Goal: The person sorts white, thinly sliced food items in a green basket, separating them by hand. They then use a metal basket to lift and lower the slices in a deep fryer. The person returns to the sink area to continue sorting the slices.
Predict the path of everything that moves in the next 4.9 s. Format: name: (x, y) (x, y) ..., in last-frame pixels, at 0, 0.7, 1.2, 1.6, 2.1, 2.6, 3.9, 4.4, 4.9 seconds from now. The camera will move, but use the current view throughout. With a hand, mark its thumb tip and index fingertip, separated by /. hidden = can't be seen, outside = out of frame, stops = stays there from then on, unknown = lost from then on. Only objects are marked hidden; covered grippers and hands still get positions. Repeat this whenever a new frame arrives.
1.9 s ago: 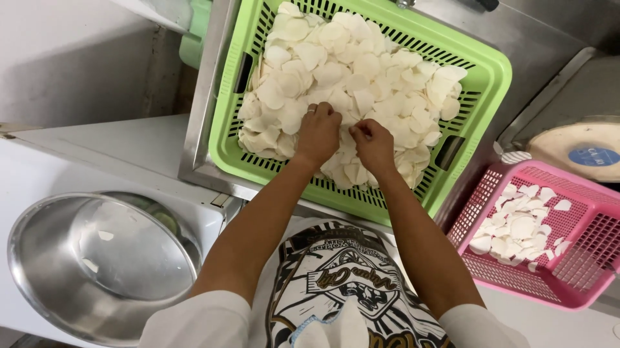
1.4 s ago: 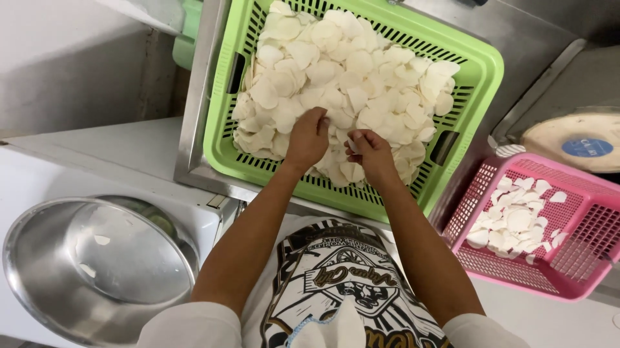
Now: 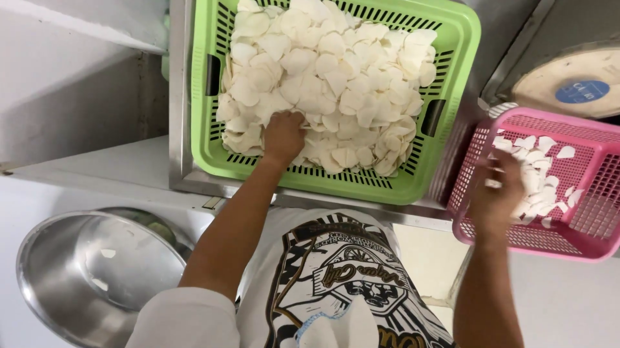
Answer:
thin white slice: hidden hidden hidden (335, 130) (366, 152) (336, 124) hidden hidden hidden
left hand: (304, 131)/(303, 120) (293, 144)/(291, 132) (286, 127)/(286, 131) (329, 130)/(330, 134) (361, 145)/(367, 139) (332, 119)/(333, 115) (327, 118)/(312, 123) (289, 35)/(276, 25) (321, 47)/(317, 40)
right hand: (483, 159)/(488, 151) (318, 138)/(319, 137) (476, 157)/(474, 153) (427, 153)/(427, 139) (379, 152)/(381, 149) (522, 171)/(527, 169) (349, 136)/(361, 140) (360, 138)/(373, 130) (355, 95)/(361, 85)

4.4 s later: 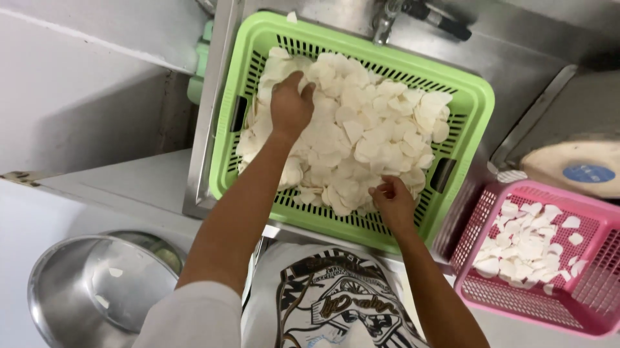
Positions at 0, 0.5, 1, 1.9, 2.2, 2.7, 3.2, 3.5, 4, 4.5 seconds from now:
few white slices: hidden (335, 97) (336, 131) hidden hidden hidden hidden hidden hidden hidden
small stack of white slices: hidden hidden hidden hidden hidden (310, 93) (260, 103) (258, 109) (264, 125) (272, 117)
left hand: (313, 87)/(302, 76) (341, 102)/(339, 94) (329, 116)/(334, 117) (289, 103)/(261, 89) (326, 115)/(327, 98) (310, 98)/(309, 87) (269, 104)/(259, 92) (269, 113)/(254, 97) (277, 127)/(265, 116) (285, 119)/(271, 107)
right hand: (369, 187)/(382, 179) (370, 150)/(376, 140) (356, 128)/(354, 123) (344, 109)/(354, 98) (349, 122)/(370, 105) (338, 140)/(347, 124) (310, 106)/(316, 98) (316, 98)/(321, 94) (317, 124)/(323, 117) (315, 95)/(317, 102)

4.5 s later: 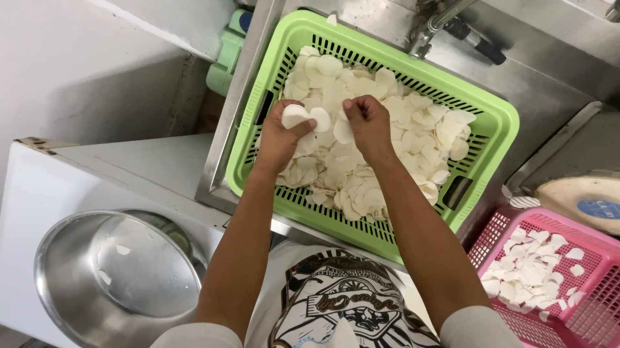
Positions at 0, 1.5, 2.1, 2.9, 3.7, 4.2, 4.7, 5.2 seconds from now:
small stack of white slices: (302, 118) (291, 124) (280, 112) (274, 125) (300, 124) (298, 119) (298, 120) (292, 102)
left hand: (315, 122)/(302, 109) (307, 125)/(296, 115) (293, 112)/(281, 103) (288, 123)/(274, 116) (318, 133)/(306, 125) (305, 117)/(303, 114) (305, 116)/(304, 110) (284, 94)/(285, 94)
right hand: (347, 102)/(347, 108) (320, 123)/(320, 114) (324, 118)/(326, 108) (328, 140)/(329, 132) (312, 121)/(316, 125) (313, 122)/(321, 126) (320, 105)/(322, 122) (363, 126)/(361, 123)

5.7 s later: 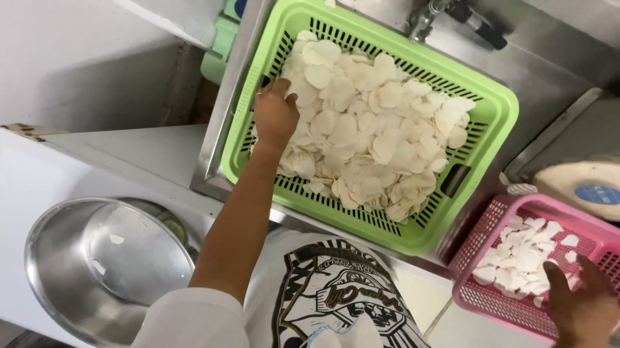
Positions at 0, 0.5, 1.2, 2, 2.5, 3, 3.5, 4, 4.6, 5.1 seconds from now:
handful of white slices: hidden hidden (339, 135) (314, 117) (290, 115) hidden hidden hidden hidden hidden
thin white slice: hidden hidden hidden hidden hidden (308, 139) (314, 175) (308, 165) hidden hidden
left hand: (289, 99)/(289, 87) (322, 152)/(324, 158) (322, 117)/(322, 128) (306, 104)/(295, 98) (286, 104)/(284, 104) (306, 143)/(304, 143) (322, 159)/(316, 158) (302, 158)/(301, 157) (303, 150)/(306, 147) (374, 189)/(377, 174)
right hand: (555, 258)/(557, 266) (367, 169)/(380, 153) (361, 153)/(367, 143) (334, 103)/(331, 104) (345, 96)/(347, 91) (361, 128)/(360, 125) (341, 130)/(342, 126) (348, 129)/(351, 125) (499, 210)/(493, 211) (489, 223)/(474, 219)

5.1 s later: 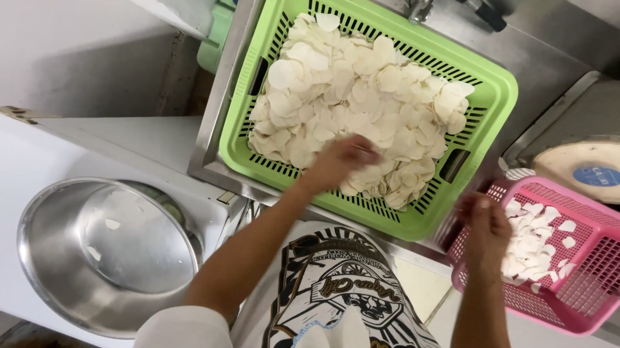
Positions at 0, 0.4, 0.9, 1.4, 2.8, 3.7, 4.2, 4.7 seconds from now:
left hand: (373, 166)/(376, 152) (351, 150)/(353, 133) (333, 142)/(327, 123) (321, 138)/(318, 132) (333, 106)/(326, 104) (337, 132)/(331, 131) (360, 145)/(368, 143) (383, 174)/(389, 172)
right hand: (488, 201)/(472, 199) (550, 230)/(534, 226) (355, 145)/(357, 129) (382, 156)/(388, 159) (374, 138)/(371, 144) (375, 119)/(381, 114) (391, 150)/(387, 150) (395, 153)/(379, 163)

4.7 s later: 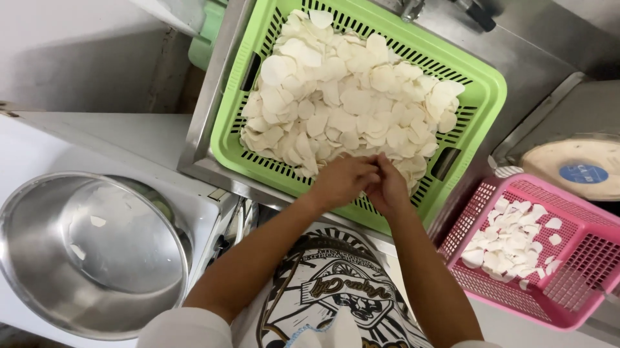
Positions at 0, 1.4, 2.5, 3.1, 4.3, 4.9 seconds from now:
small clump of white slices: hidden (317, 153) (282, 64) hidden hidden hidden
handful of white slices: hidden hidden hidden hidden (351, 116) (312, 98)
left hand: (374, 172)/(380, 169) (323, 150)/(319, 146) (293, 66)/(271, 51) (322, 137)/(312, 130) (352, 101)/(338, 103) (304, 77)/(305, 81)
right hand: (386, 151)/(370, 161) (319, 170)/(330, 158) (494, 200)/(500, 198) (448, 179)/(455, 170) (355, 117)/(369, 104) (335, 76)/(323, 81)

